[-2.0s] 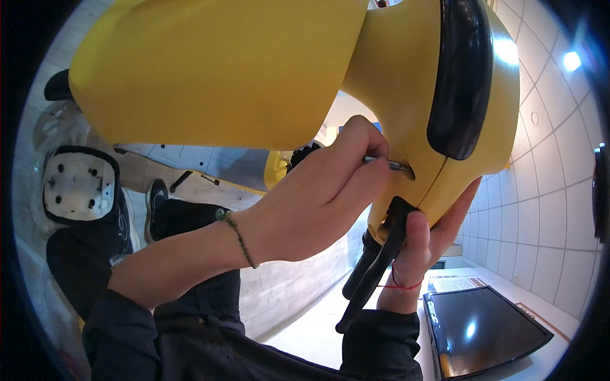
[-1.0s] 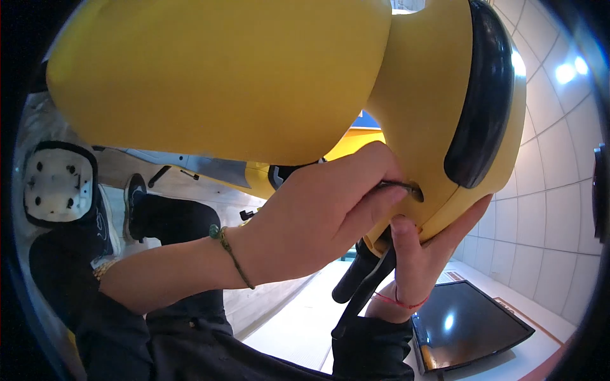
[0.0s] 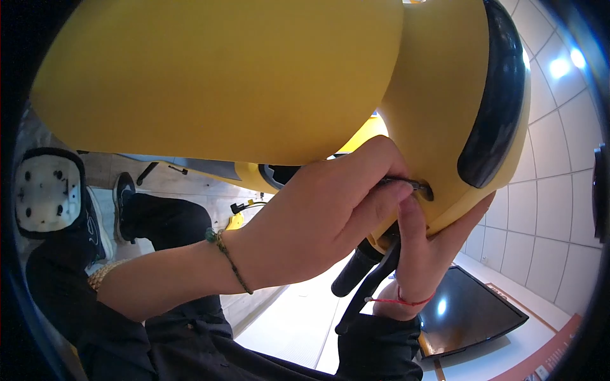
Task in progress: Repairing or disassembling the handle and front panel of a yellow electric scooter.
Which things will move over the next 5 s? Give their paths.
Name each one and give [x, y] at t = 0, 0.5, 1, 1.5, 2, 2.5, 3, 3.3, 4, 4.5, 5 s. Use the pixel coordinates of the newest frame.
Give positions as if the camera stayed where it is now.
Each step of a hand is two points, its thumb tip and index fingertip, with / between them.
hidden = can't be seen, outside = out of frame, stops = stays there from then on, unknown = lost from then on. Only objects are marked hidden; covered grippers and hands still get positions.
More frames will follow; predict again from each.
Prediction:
thin metal screwdriver: [393, 180] [379, 175] [389, 174] [373, 162] [370, 164] [369, 161] [373, 157] [378, 157] [401, 185] [375, 169] [378, 164]
yellow scooter handlebar assembly with black grips: [462, 114] [460, 115] [458, 114] [454, 116] [450, 119] [450, 117] [454, 119] [457, 119] [453, 122] stops
left hand: [398, 196]/[395, 183] [398, 191]/[389, 182] [384, 185]/[390, 161] [377, 172]/[384, 161] [378, 171]/[384, 168] [381, 170]/[385, 165] [388, 163]/[388, 167] [392, 166]/[387, 168] [391, 172]/[373, 192] [379, 177]/[376, 185] [389, 180]/[382, 175]
right hand: [403, 197]/[490, 174] [402, 193]/[491, 169] [404, 188]/[485, 167] [402, 188]/[480, 157] [397, 188]/[482, 162] [398, 188]/[484, 162] [396, 186]/[490, 166] [395, 187]/[490, 169] [400, 191]/[480, 163] [398, 184]/[482, 163] [398, 185]/[481, 162]

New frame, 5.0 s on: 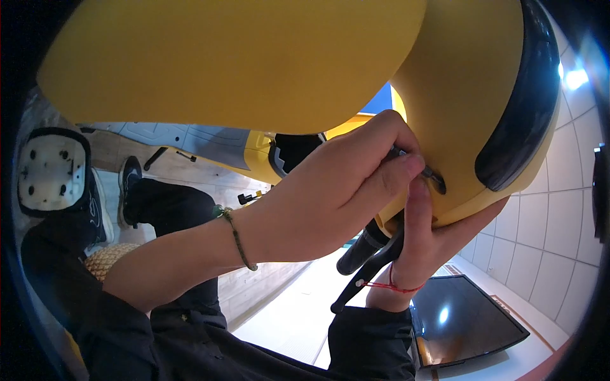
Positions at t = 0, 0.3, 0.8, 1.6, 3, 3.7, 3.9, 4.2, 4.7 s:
thin metal screwdriver: [400, 152] [397, 155] [422, 172] [392, 173] [419, 165] [429, 170] [435, 176] [428, 175] [429, 178]
left hand: [413, 170]/[404, 166] [416, 172]/[398, 170] [421, 158]/[382, 186] [380, 183]/[395, 175] [394, 174]/[412, 153] [409, 181]/[413, 159] [418, 177]/[414, 158] [422, 166]/[405, 162] [410, 163]/[407, 162]

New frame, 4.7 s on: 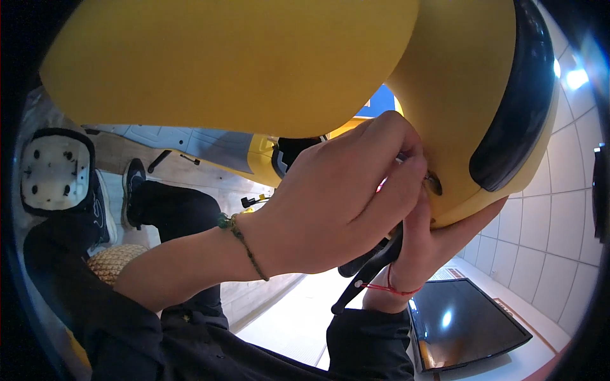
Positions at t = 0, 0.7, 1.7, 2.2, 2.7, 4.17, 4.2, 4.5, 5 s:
thin metal screwdriver: [426, 177] [422, 176] [406, 164] [395, 164] [396, 164] [413, 169] [410, 169] [424, 172] [415, 161]
yellow scooter handlebar assembly with black grips: [474, 111] [470, 106] [468, 102] [469, 102] [471, 101] [469, 99] [466, 98] [469, 98] [469, 91]
left hand: [407, 163]/[404, 162] [408, 174]/[395, 166] [398, 175]/[396, 158] [391, 182]/[402, 162] [390, 179]/[399, 157] [400, 179]/[405, 161] [401, 177]/[404, 160] [414, 169]/[403, 160] [411, 145]/[389, 152]
right hand: [418, 182]/[505, 164] [415, 178]/[506, 159] [403, 176]/[505, 169] [407, 176]/[505, 167] [407, 173]/[505, 166] stops

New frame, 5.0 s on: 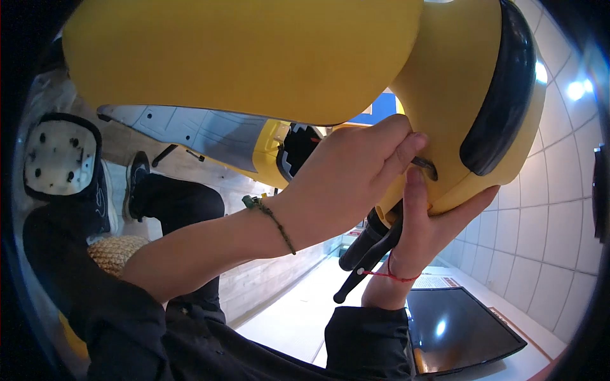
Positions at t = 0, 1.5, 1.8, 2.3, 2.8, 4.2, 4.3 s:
thin metal screwdriver: [417, 161] [413, 166] [404, 148] [389, 149] [169, 253] hidden hidden
yellow scooter handlebar assembly with black grips: [467, 100] [468, 107] [469, 108] [468, 108] [498, 148] [452, 94] [462, 97]
left hand: [415, 146]/[394, 152] [406, 181]/[411, 160] [402, 160]/[403, 145] [379, 140]/[374, 142] [158, 235]/[161, 243] [179, 282]/[184, 282] [186, 281]/[191, 274]
right hand: [412, 170]/[498, 167] [413, 174]/[502, 169] [413, 170]/[501, 167] [405, 169]/[484, 161] [441, 234]/[477, 202] [307, 247]/[309, 234] [304, 259]/[300, 240]

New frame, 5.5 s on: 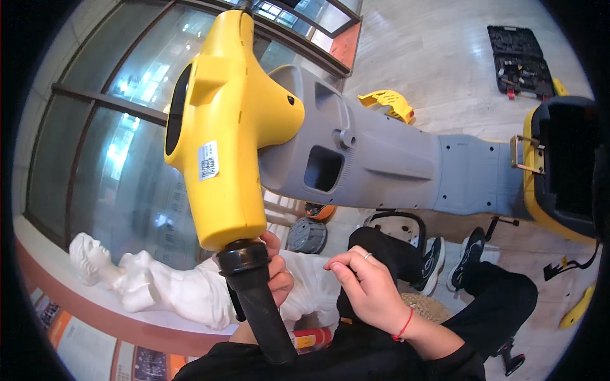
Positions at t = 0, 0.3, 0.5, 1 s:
yellow scooter handlebar assembly with black grips: [224, 119] [224, 121] [224, 121] [239, 123]
left hand: [227, 255]/[247, 228] [233, 254]/[264, 235] [244, 251]/[270, 227] [261, 256]/[297, 229]
right hand: [338, 270]/[333, 264] [326, 277]/[312, 262] [340, 263]/[324, 250] [230, 149]/[259, 157]

